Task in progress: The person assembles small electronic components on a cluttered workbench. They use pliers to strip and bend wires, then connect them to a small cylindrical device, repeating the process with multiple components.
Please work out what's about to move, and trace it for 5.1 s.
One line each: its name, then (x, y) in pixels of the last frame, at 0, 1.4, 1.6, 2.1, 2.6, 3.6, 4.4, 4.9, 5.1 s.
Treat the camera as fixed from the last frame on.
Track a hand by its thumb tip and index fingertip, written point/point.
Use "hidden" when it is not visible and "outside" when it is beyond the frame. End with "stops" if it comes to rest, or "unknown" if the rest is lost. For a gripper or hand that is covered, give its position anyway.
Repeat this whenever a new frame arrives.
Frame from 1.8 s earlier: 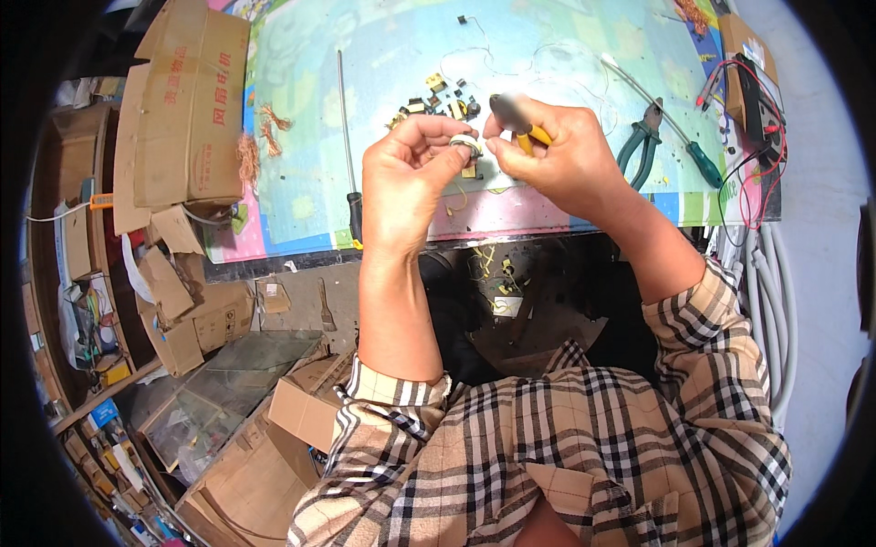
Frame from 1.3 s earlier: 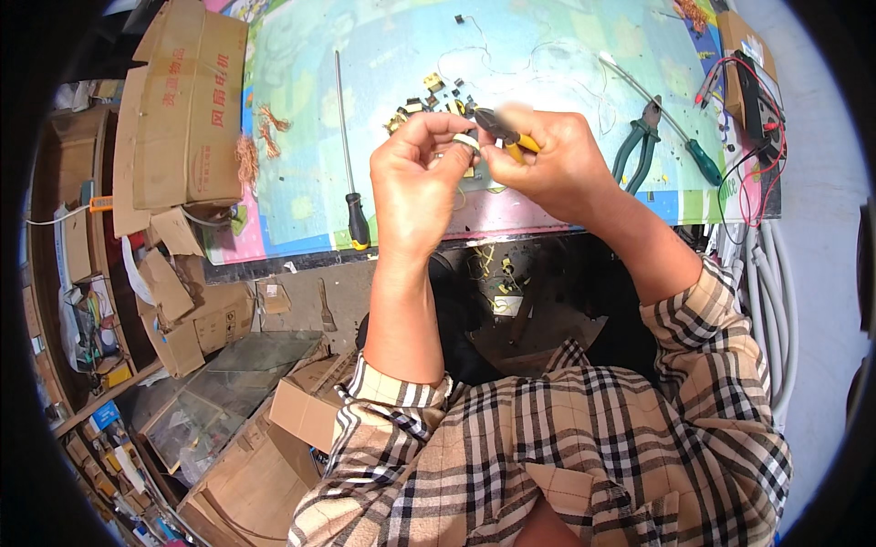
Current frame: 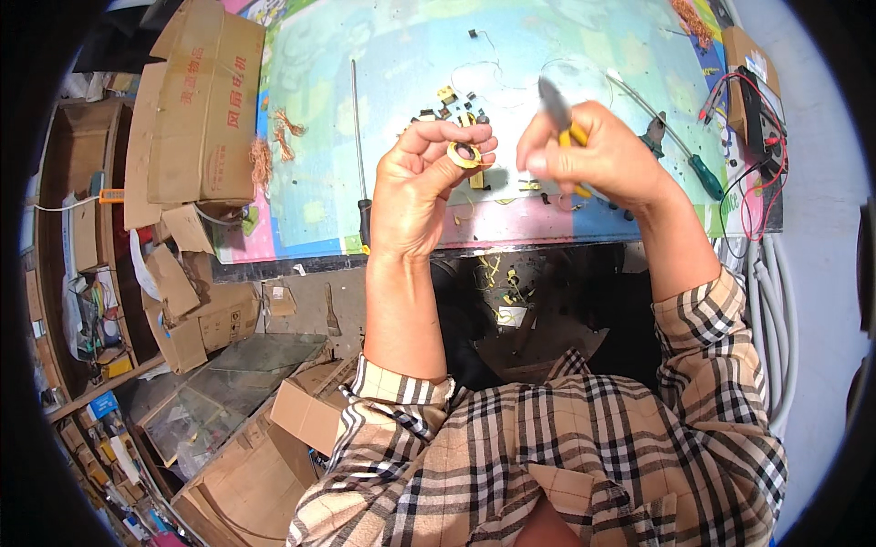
yellow-handled cutting pliers: (567, 129) (552, 121) (546, 119) (561, 124) (534, 142) (527, 146) (525, 155) stops
small ring-shaped wire coil: (464, 153) (471, 154) (464, 148) (467, 128) (469, 126) (450, 132) (410, 168) (474, 258) (493, 292)
left hand: (467, 150)/(463, 132) (477, 144)/(478, 131) (467, 139)/(471, 127) (460, 139)/(462, 134) (464, 137)/(461, 136) (454, 134)/(449, 138) (404, 168)/(404, 166) (476, 261)/(472, 262) (494, 295)/(488, 292)
right hand: (525, 165)/(525, 166) (514, 140)/(519, 141) (511, 138)/(521, 148) (545, 101)/(521, 111) (521, 144)/(501, 156) (520, 158)/(528, 161) (617, 147)/(637, 162) (555, 309)/(563, 304) (544, 306)/(554, 303)

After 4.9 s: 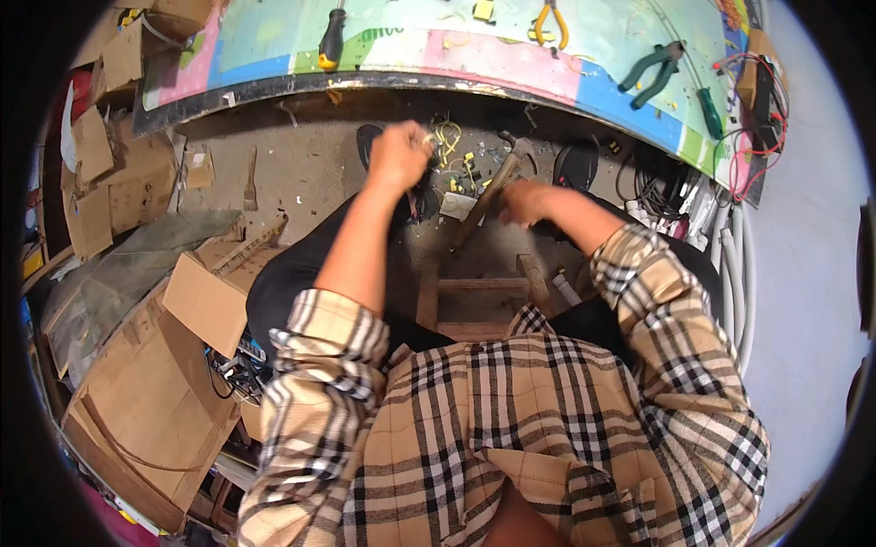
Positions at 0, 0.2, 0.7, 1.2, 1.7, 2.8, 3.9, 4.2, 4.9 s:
small ring-shaped wire coil: (427, 141) (435, 191) (457, 162) (464, 163) (465, 162) (480, 138) outside outside (508, 6)
wooden-handled hammer: (490, 193) (490, 193) (490, 199) (468, 185) (466, 183) hidden hidden hidden hidden
left hand: (429, 144)/(423, 145) (435, 195)/(429, 190) (460, 167)/(458, 165) (463, 169)/(460, 165) (463, 167)/(459, 169) (466, 146)/(468, 137) outside outside outside
right hand: (504, 223)/(513, 221) (488, 220)/(499, 220) (506, 207)/(507, 207) (510, 221)/(519, 213) (508, 216)/(517, 207) (488, 185)/(500, 194) outside outside (537, 21)/(508, 9)

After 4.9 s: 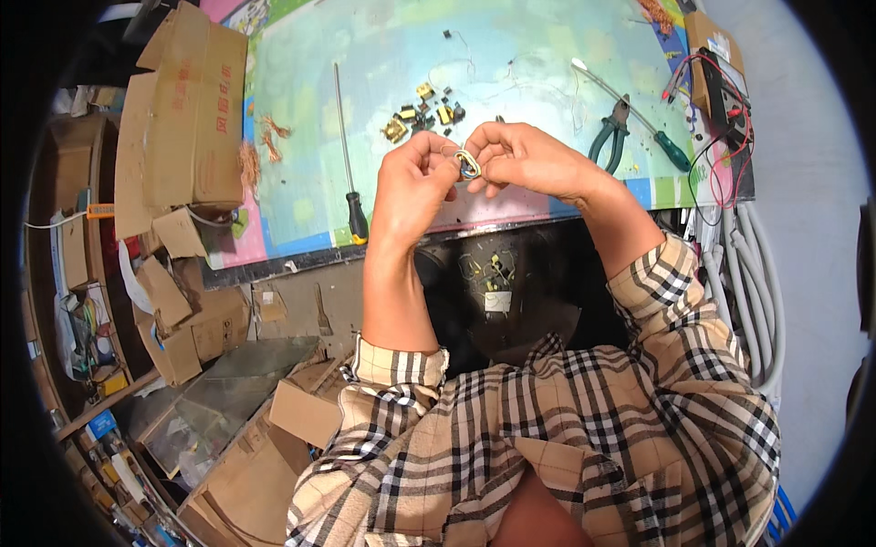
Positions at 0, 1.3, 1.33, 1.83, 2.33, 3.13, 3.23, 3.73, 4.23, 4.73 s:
small ring-shaped wire coil: (467, 164) (461, 139) (461, 139) (471, 121) (471, 118) (467, 132) (470, 135) (476, 141) (464, 137) (470, 134)
left hand: (458, 162)/(457, 159) (442, 126)/(447, 131) (441, 125)/(447, 131) (440, 117)/(447, 127) (437, 119)/(443, 125) (484, 147)/(460, 120) (487, 148)/(462, 123) (490, 150)/(471, 129) (483, 144)/(467, 133) (480, 142)/(466, 129)
right hand: (488, 171)/(468, 164) (476, 140)/(473, 142) (476, 138)/(474, 139) (471, 118)/(469, 129) (479, 108)/(472, 116) (474, 123)/(474, 138) (477, 121)/(476, 140) (486, 119)/(478, 144) (479, 133)/(458, 121) (472, 148)/(453, 117)

